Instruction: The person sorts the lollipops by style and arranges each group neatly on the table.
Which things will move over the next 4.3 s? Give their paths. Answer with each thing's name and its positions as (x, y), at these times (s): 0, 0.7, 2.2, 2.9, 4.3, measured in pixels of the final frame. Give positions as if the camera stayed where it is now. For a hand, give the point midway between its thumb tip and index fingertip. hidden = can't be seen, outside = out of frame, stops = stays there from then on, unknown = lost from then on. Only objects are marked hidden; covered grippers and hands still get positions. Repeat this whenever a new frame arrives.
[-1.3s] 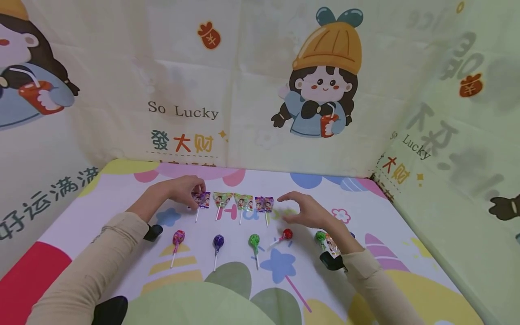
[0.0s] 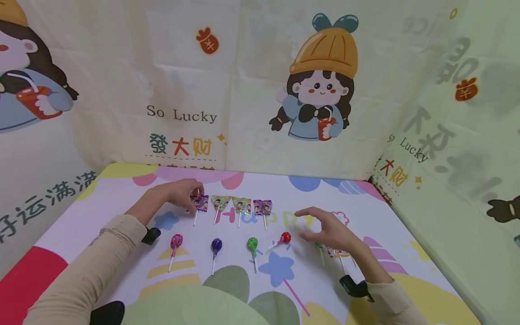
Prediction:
right hand: (298, 227) (304, 235) (332, 245) (336, 252) (335, 249)

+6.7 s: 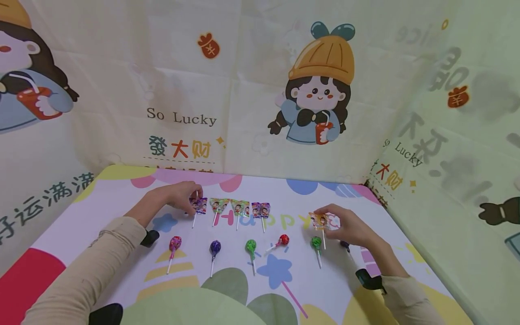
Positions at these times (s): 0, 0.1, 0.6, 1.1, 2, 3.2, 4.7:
orange flat-wrapped lollipop: (319, 220) (317, 218) (304, 215) (295, 211) (283, 208) (279, 211) (279, 210)
right hand: (320, 225) (318, 224) (306, 219) (295, 215) (282, 212) (279, 216) (292, 221)

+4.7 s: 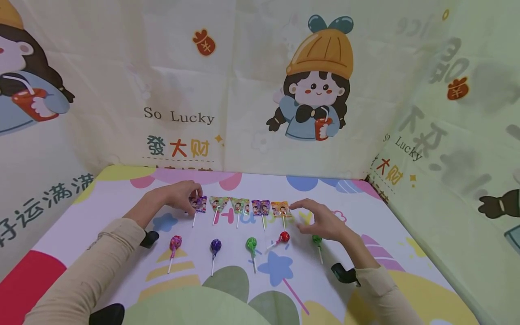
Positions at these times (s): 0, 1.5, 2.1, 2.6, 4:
left hand: (197, 208) (191, 209) (185, 220) (182, 232) (178, 246)
right hand: (293, 219) (289, 231) (276, 231) (266, 233) (221, 244)

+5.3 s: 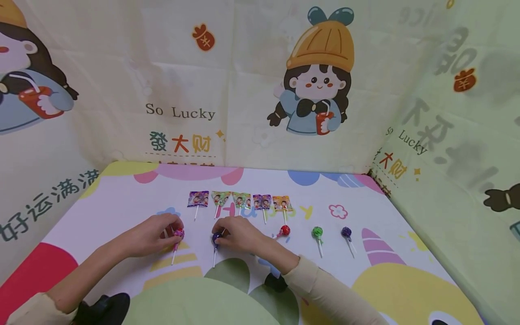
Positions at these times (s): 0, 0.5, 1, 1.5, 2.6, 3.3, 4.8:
pink round lollipop: (179, 235) (179, 234) (184, 231) (192, 227) stops
dark purple round lollipop: (216, 238) (216, 238) (216, 238) (216, 238) (216, 237) (207, 228) (204, 228)
left hand: (180, 242) (180, 241) (184, 238) (193, 232) stops
right hand: (212, 241) (212, 241) (212, 241) (212, 241) (212, 240) (204, 229) (216, 225)

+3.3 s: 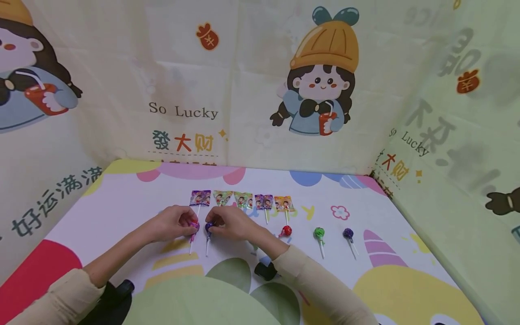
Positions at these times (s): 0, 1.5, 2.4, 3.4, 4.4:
green round lollipop: hidden (254, 241) (254, 241) (253, 237) (242, 232)
right hand: (206, 229) (218, 225) (244, 234) (248, 241) (237, 235)

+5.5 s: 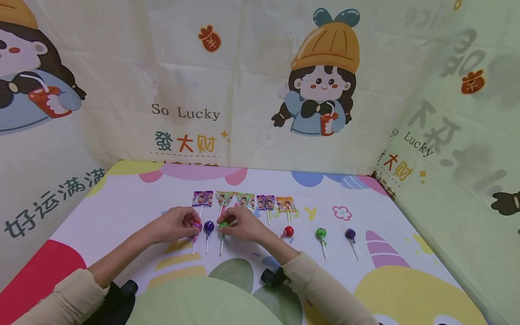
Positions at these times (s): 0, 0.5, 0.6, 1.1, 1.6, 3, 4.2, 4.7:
right hand: (218, 230) (216, 231) (216, 231) (218, 229) (227, 227) (264, 225) (286, 231) (286, 233)

